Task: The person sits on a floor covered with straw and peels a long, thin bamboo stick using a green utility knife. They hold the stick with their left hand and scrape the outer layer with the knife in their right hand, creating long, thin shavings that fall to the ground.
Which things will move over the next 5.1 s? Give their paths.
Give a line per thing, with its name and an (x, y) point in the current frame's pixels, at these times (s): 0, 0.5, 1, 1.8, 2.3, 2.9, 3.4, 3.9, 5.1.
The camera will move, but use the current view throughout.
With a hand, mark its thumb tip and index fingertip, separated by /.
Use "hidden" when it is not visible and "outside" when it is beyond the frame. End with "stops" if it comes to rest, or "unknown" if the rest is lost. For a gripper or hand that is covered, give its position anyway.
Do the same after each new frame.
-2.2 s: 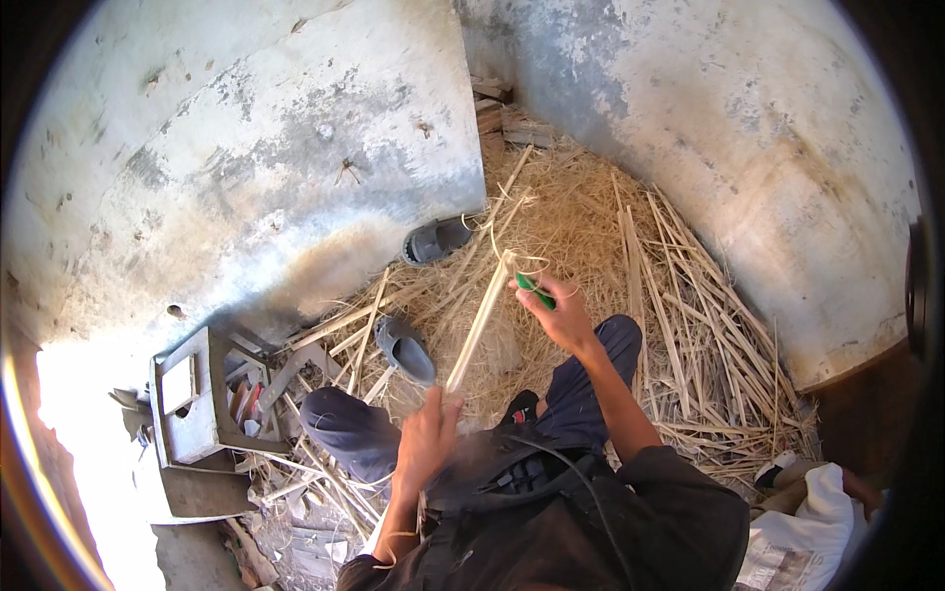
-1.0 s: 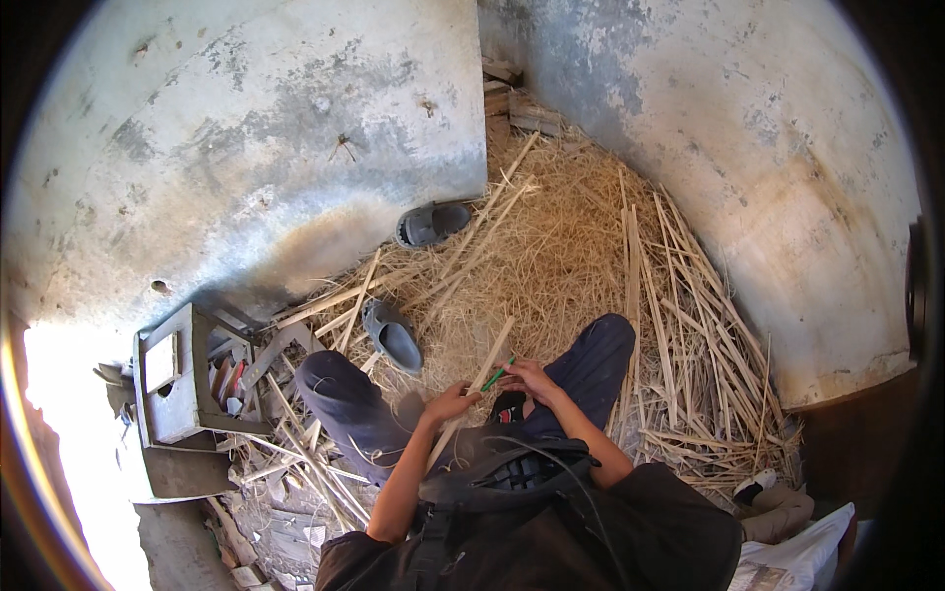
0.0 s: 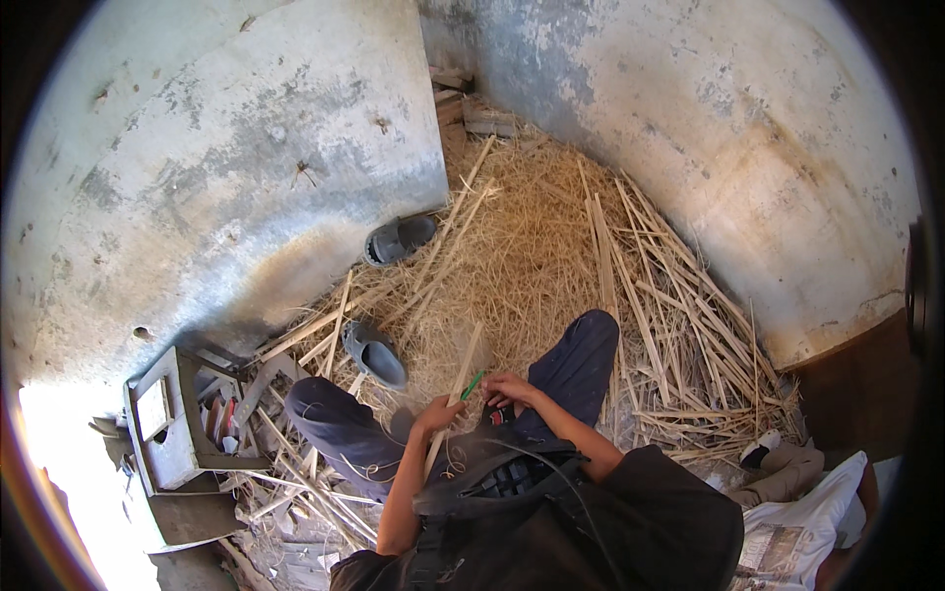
green utility knife: (472, 386) (471, 385) (472, 386) (470, 385) (470, 386) (467, 388) (480, 389) (496, 377) (483, 354)
right hand: (481, 383)/(479, 384) (482, 387)/(480, 388) (482, 388)/(480, 389) (483, 391)/(481, 391) (483, 391)/(481, 390) (482, 391)/(481, 390) (481, 381)/(478, 387) (495, 369)/(490, 372) (475, 359)/(480, 354)

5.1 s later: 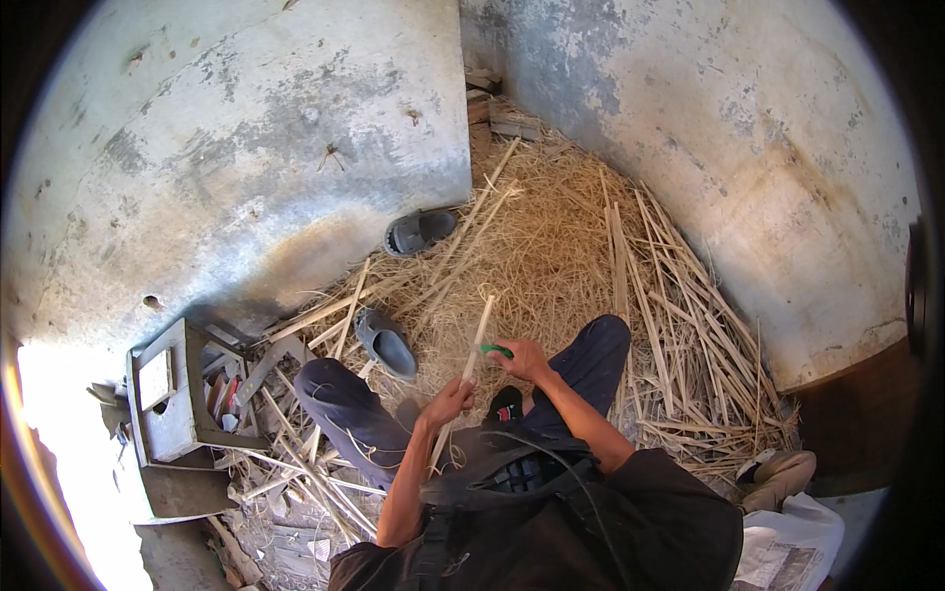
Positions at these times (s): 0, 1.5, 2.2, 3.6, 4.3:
long bamboo stick: (465, 381) (476, 399) (475, 397) (480, 326) (474, 333)
green utility knife: (496, 350) (514, 355) (517, 353) (527, 306) (540, 304)
left hand: (475, 378)/(474, 391) (482, 404)/(481, 378) (479, 405)/(477, 377) (468, 372)/(470, 337) (462, 381)/(476, 362)
right hand: (488, 354)/(493, 349) (504, 359)/(511, 364) (510, 357)/(513, 359) (515, 319)/(521, 282) (525, 315)/(531, 283)

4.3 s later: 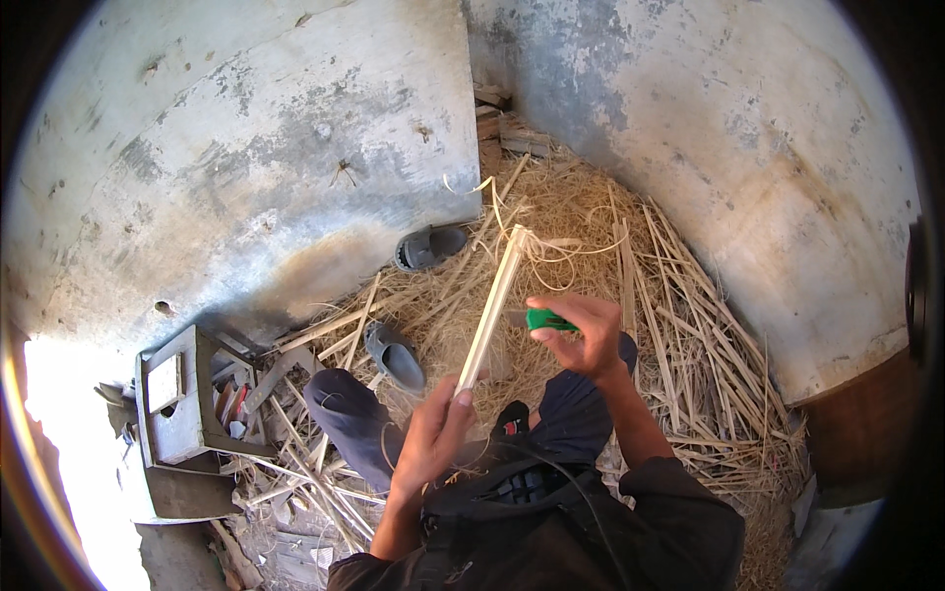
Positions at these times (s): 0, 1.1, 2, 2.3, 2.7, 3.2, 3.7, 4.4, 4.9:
long bamboo stick: (478, 347) (499, 341) (514, 369) (504, 370) (504, 335) (497, 308) (501, 312) (503, 308) (503, 319)
green utility knife: (543, 319) (523, 363) (599, 287) (588, 282) (595, 282) (515, 354) (550, 326) (520, 358) (523, 358)
left hand: (467, 394)/(481, 376) (471, 392)/(481, 426) (483, 400)/(477, 436) (484, 406)/(484, 432) (481, 399)/(488, 392) (478, 387)/(485, 378) (479, 402)/(483, 387) (483, 396)/(478, 384) (484, 401)/(476, 386)
right hand: (528, 330)/(534, 299) (512, 377)/(516, 332) (571, 305)/(583, 266) (574, 287)/(586, 256) (572, 291)/(581, 261) (502, 374)/(511, 327) (532, 343)/(541, 303) (511, 374)/(515, 328) (514, 374)/(521, 328)

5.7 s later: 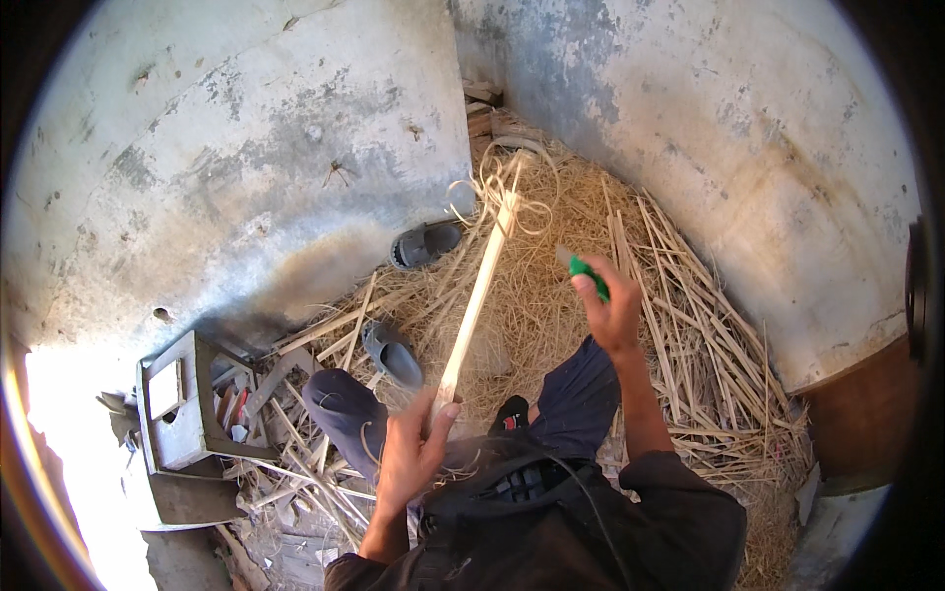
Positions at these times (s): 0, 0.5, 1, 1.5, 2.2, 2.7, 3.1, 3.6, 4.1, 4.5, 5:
long bamboo stick: (468, 328) (490, 308) (489, 302) (492, 314) (501, 322) (505, 315) (509, 348) (500, 321) (509, 339) (501, 330) (493, 313)
green utility knife: (585, 273) (510, 353) (512, 346) (536, 318) (526, 334) (528, 326) (602, 255) (525, 335) (577, 282) (555, 305) (515, 342)
left hand: (455, 407)/(450, 399) (474, 386)/(463, 375) (473, 387)/(459, 373) (475, 396)/(464, 383) (477, 407)/(467, 396) (478, 400)/(472, 392) (481, 423)/(473, 415) (476, 408)/(465, 397) (478, 420)/(473, 413) (475, 416)/(465, 405) (470, 401)/(461, 389)
right hand: (574, 276)/(577, 261) (494, 374)/(502, 343) (491, 364)/(500, 329) (512, 333)/(524, 304) (504, 350)/(517, 322) (507, 343)/(521, 311) (579, 258)/(586, 244) (506, 350)/(520, 323) (549, 292)/(559, 271) (531, 318)/(542, 297) (494, 358)/(508, 326)

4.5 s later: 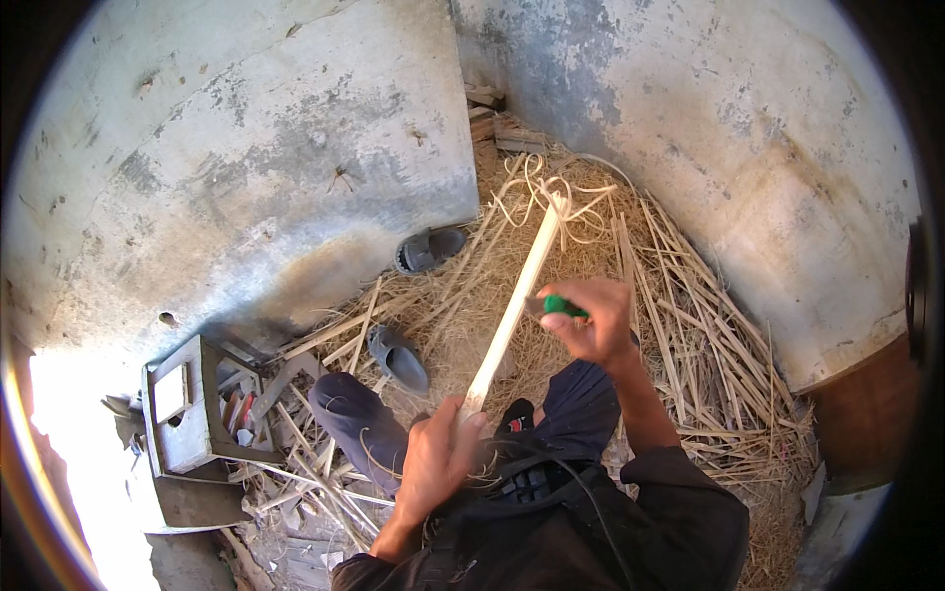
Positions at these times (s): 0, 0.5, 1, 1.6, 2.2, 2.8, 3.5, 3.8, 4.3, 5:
long bamboo stick: (505, 331) (497, 314) (525, 366) (480, 313) (502, 313) (505, 331) (478, 340) (488, 330) (504, 341) (491, 327)
green utility knife: (558, 306) (519, 343) (614, 229) (537, 326) (529, 337) (565, 288) (551, 300) (542, 333) (552, 331) (509, 365)
left hand: (480, 417)/(471, 406) (475, 401)/(467, 390) (495, 439)/(486, 428) (468, 395)/(455, 386) (483, 402)/(469, 389) (480, 415)/(469, 402) (471, 413)/(456, 402) (478, 403)/(461, 396) (489, 412)/(479, 412) (480, 400)/(462, 395)
right hand: (535, 319)/(545, 298) (499, 358)/(513, 327) (595, 224)/(604, 223) (516, 342)/(524, 315) (512, 354)/(517, 320) (538, 304)/(543, 279) (536, 310)/(523, 293) (508, 347)/(510, 317) (515, 338)/(508, 329) (495, 383)/(495, 349)

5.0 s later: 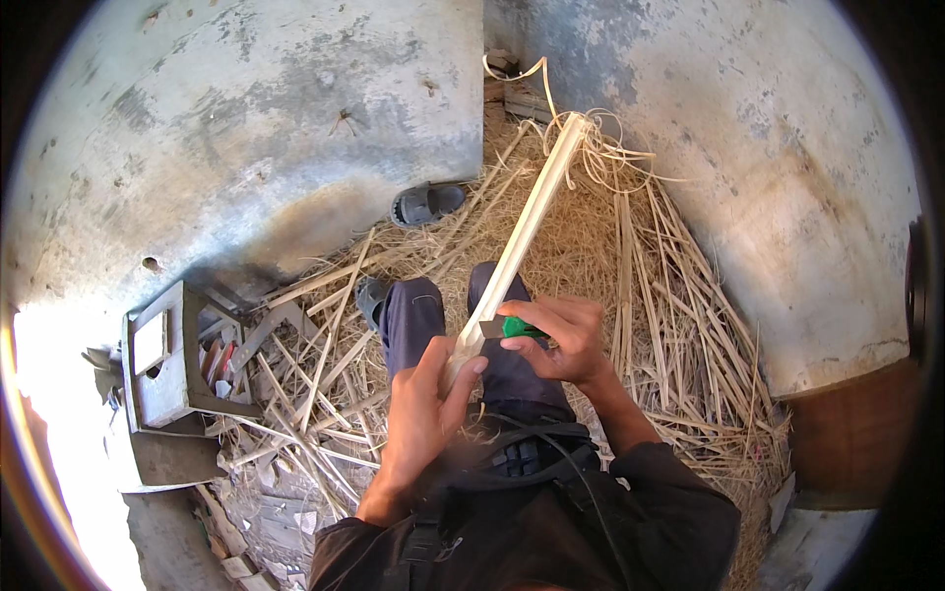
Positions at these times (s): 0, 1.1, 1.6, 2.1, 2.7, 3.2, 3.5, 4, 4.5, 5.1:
long bamboo stick: (501, 284) (497, 286) (506, 353) (496, 301) (506, 292) (510, 373) (489, 311) (505, 290) (504, 331) (497, 299)
green utility knife: (515, 327) (511, 320) (633, 221) (557, 294) (522, 327) (625, 223) (563, 291) (512, 333) (614, 246) (531, 326)
left hand: (482, 361)/(462, 354) (474, 363)/(455, 356) (486, 402)/(467, 399) (473, 368)/(461, 371) (475, 367)/(462, 377) (487, 408)/(476, 406) (465, 374)/(458, 381) (478, 366)/(462, 365) (481, 392)/(469, 391) (473, 371)/(457, 369)
right hand: (498, 344)/(502, 308) (495, 338)/(501, 300) (617, 214)/(616, 206) (536, 301)/(540, 279) (501, 344)/(512, 308) (610, 222)/(609, 215) (544, 294)/(547, 278) (491, 351)/(505, 320) (590, 235)/(592, 228) (507, 340)/(518, 311)

